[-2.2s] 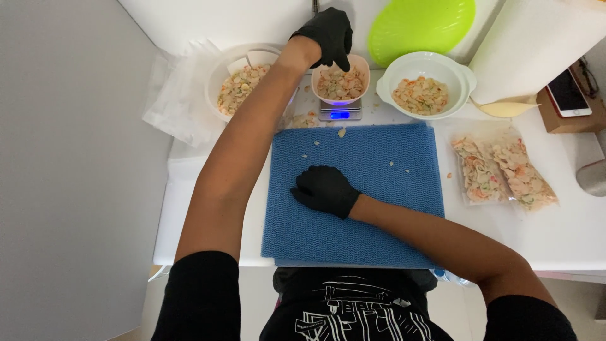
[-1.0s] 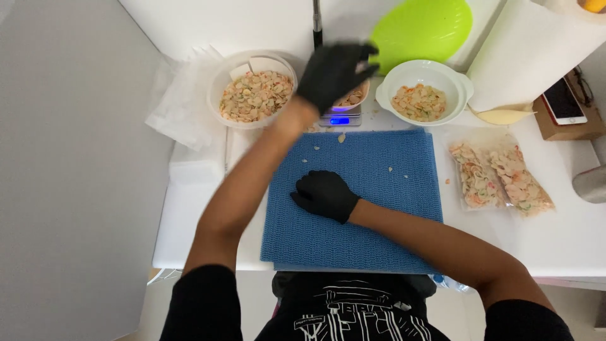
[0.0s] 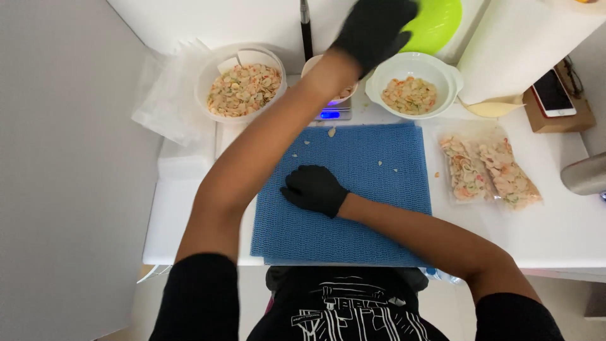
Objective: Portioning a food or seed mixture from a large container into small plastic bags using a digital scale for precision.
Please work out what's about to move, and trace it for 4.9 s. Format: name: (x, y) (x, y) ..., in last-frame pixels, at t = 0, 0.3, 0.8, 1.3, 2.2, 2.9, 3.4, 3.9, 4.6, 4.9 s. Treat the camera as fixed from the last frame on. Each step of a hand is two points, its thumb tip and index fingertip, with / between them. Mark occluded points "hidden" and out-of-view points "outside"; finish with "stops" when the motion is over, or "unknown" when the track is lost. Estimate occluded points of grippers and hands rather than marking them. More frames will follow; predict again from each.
small pink bowl: (331, 80) (331, 80) (331, 80) (331, 80) (331, 80) (331, 80) (331, 80) (331, 80) (326, 89) (330, 133)
left hand: (403, 38)/(407, 17) (314, 115)/(311, 108) (363, 116)/(366, 108) (414, 79)/(414, 81) (334, 40)/(332, 19) (314, 128)/(314, 115) (309, 128)/(313, 113) (322, 131)/(316, 125) (299, 132)/(288, 116) (185, 53)/(170, 41)
right hand: (284, 193)/(297, 193) (283, 194)/(291, 190) (289, 191)/(293, 187) (289, 192)/(296, 189) (285, 193)/(299, 193) (289, 193)/(292, 188) (288, 193)/(294, 188) (334, 119)/(340, 112) (346, 119)/(339, 112) (354, 163)/(345, 155)

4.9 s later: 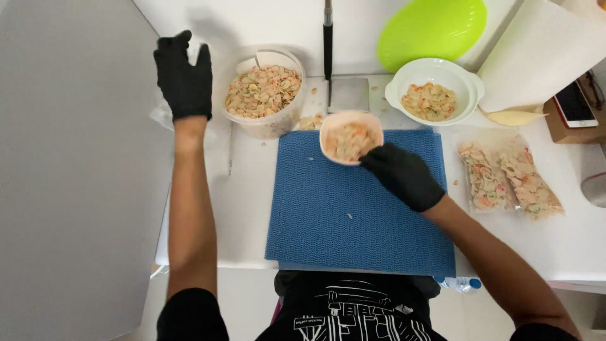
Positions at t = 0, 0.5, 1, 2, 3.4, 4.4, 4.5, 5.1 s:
small clear plastic bag: hidden (194, 97) (320, 147) (314, 152) (305, 162) (324, 139) stops
left hand: (206, 53)/(191, 40) (173, 37)/(173, 39) (323, 107)/(330, 91) (324, 167)/(341, 119) (331, 171)/(343, 131) (338, 152)/(329, 106) (338, 151)/(329, 106) (337, 157)/(330, 109)
right hand: (371, 170)/(362, 161) (365, 175)/(363, 154) (370, 142)/(369, 106) (352, 152)/(350, 135) (340, 180)/(328, 157) (352, 132)/(357, 123) (351, 124)/(354, 116) (354, 143)/(351, 139)

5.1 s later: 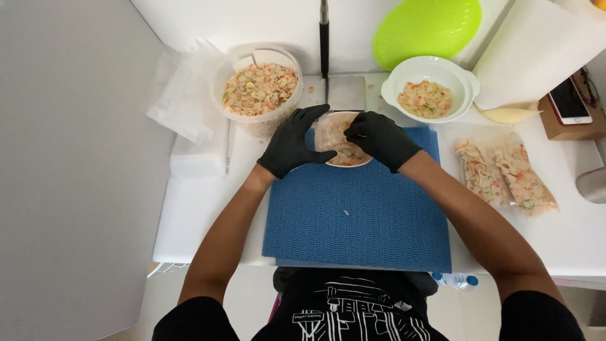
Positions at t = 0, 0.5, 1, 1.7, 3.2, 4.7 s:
right hand: (351, 140)/(348, 136) (352, 132)/(350, 123) (353, 128)/(350, 124) (351, 137)/(349, 132) (354, 148)/(353, 144) (350, 143)/(347, 132)

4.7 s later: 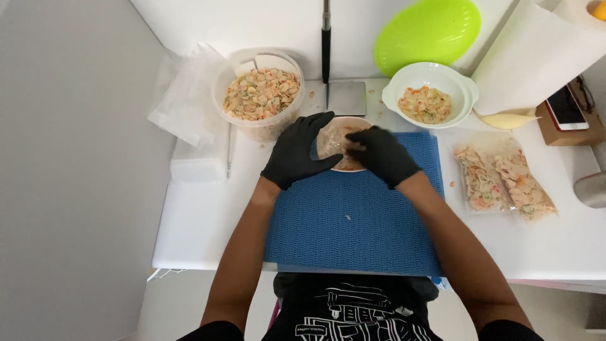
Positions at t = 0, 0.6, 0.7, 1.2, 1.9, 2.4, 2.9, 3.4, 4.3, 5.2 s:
right hand: (351, 148)/(348, 138) (351, 137)/(348, 126) (353, 140)/(353, 129) (357, 139)/(350, 127) (353, 147)/(350, 143) (355, 147)/(349, 141) (351, 142)/(349, 130) (353, 142)/(347, 136) (355, 135)/(351, 127) (353, 133)/(352, 123)

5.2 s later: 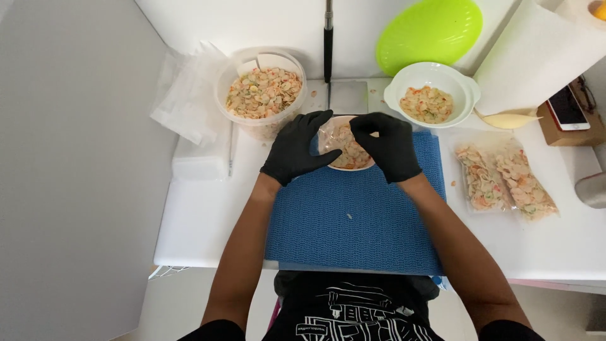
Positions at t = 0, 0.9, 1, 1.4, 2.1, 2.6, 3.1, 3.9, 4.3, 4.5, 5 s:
right hand: (355, 132)/(354, 122) (356, 129)/(352, 121) (352, 130)/(349, 120) (352, 142)/(347, 138) (349, 134)/(346, 122) (354, 141)/(349, 135) (351, 136)/(346, 125) (350, 141)/(348, 130) (353, 139)/(349, 136) (356, 137)/(355, 130) (350, 137)/(350, 128)

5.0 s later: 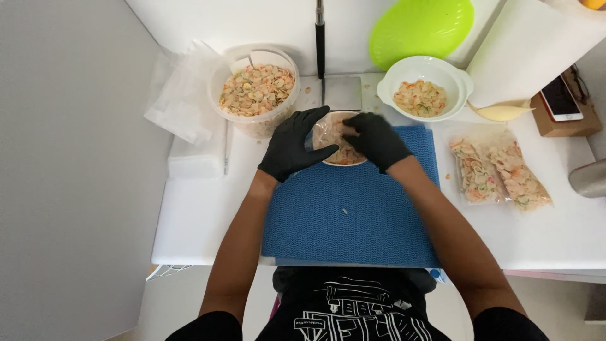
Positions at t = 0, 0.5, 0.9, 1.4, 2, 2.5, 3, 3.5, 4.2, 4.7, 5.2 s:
small clear plastic bag: (321, 134) (321, 134) (322, 134) (321, 134) (321, 133) (321, 134) (322, 135) (322, 134) (297, 124) (318, 133) (320, 134)
left hand: (334, 148)/(325, 107) (334, 150)/(325, 108) (334, 151)/(326, 108) (335, 150)/(325, 108) (334, 150)/(326, 108) (335, 150)/(325, 108) (335, 150)/(325, 108) (335, 151)/(326, 109) (313, 139)/(298, 95) (331, 146)/(322, 106) (332, 148)/(323, 107)

